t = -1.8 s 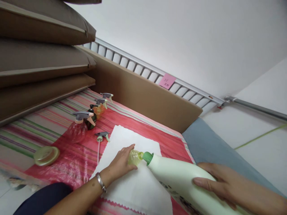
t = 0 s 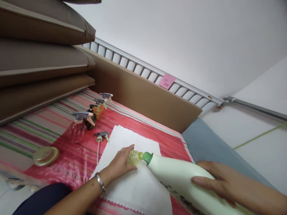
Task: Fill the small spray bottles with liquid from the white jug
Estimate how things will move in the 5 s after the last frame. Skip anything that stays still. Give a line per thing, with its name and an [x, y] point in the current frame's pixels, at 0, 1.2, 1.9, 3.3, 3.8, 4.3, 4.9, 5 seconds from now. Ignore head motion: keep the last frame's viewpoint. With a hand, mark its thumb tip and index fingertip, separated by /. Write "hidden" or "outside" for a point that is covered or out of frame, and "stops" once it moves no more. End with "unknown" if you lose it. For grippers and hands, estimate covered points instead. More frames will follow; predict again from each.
white jug with green spout: [187, 184] [187, 184] [179, 190] [146, 143] stops
yellow spray bottle: [134, 158] [134, 158] [132, 156] [116, 155] [96, 140] [96, 139] [121, 166] [122, 168]
grey and green spray head: [101, 136] [101, 136] [101, 136] [101, 136] [109, 132] [116, 128] [180, 142] [174, 143]
left hand: [136, 169]/[134, 145] [136, 169]/[134, 146] [133, 169]/[134, 147] [118, 168]/[116, 143] [101, 150]/[96, 127] [101, 150]/[97, 127] [123, 183]/[121, 149] [123, 185]/[121, 151]
right hand: [195, 181]/[200, 183] [192, 179]/[197, 184] [191, 186]/[192, 190] [163, 153]/[164, 150] unknown

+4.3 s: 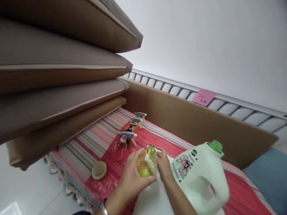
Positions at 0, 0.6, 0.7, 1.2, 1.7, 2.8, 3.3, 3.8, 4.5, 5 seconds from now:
yellow spray bottle: [147, 164] [173, 204] [174, 207] [173, 208] [168, 213] [170, 211] [169, 210] stops
grey and green spray head: [153, 149] [277, 195] [262, 193] [226, 184] [229, 183] [188, 192] [190, 194] [191, 195] [191, 193] [188, 191]
left hand: [151, 177]/[144, 149] outside/[167, 178] outside/[167, 181] outside/[169, 185] [171, 203]/[169, 186] outside/[173, 192] outside/[173, 192] outside/[173, 192] stops
right hand: [152, 149]/[155, 147] outside outside [226, 203]/[237, 185] [227, 201]/[241, 184] [185, 203]/[183, 191] [184, 204]/[181, 191] [185, 203]/[184, 188] [183, 205]/[184, 187] [185, 206]/[183, 189]

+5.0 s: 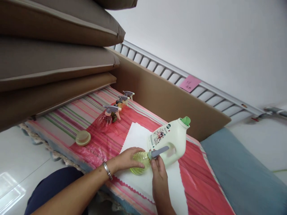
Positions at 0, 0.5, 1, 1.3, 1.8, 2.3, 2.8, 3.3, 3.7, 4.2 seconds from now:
right hand: [152, 159]/[154, 150] [150, 156]/[153, 149] [150, 156]/[155, 149] [149, 155]/[153, 150] [149, 156]/[153, 149] [149, 155]/[151, 152] [148, 155]/[151, 150] [148, 154]/[149, 149] [148, 154]/[148, 150] [147, 158]/[148, 153]

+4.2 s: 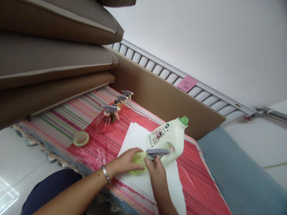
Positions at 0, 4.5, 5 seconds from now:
yellow spray bottle: [138, 162] hidden [198, 148]
grey and green spray head: [157, 153] hidden [212, 142]
left hand: [144, 169]/[143, 151] [126, 129]/[124, 117] [111, 115]/[110, 113]

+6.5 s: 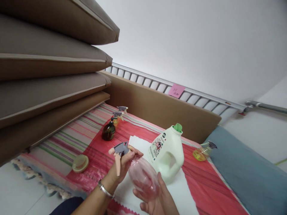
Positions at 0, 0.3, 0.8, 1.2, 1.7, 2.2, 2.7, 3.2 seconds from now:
white jug with green spout: [167, 152] [167, 152] [167, 152] [167, 152] [167, 152] [167, 152] [167, 152] [175, 155]
pink spray bottle: [143, 176] [142, 174] [142, 176] [140, 179] [151, 175] [144, 175] stops
grey and pink spray head: [120, 150] [114, 150] [116, 152] [119, 155] [121, 150] [123, 148] [134, 159] [133, 159]
left hand: [134, 152]/[135, 151] [129, 149]/[131, 151] [131, 151]/[134, 154] [132, 150]/[137, 157] [132, 150]/[133, 148] [136, 150]/[138, 148] [144, 161]/[140, 156] [146, 163]/[140, 159]
right hand: [157, 172]/[144, 170] [156, 173]/[148, 167] [142, 192]/[150, 168] [138, 190]/[146, 163] [147, 183]/[159, 165] [145, 188]/[153, 166] [180, 172]/[182, 167] [184, 156]/[184, 159]

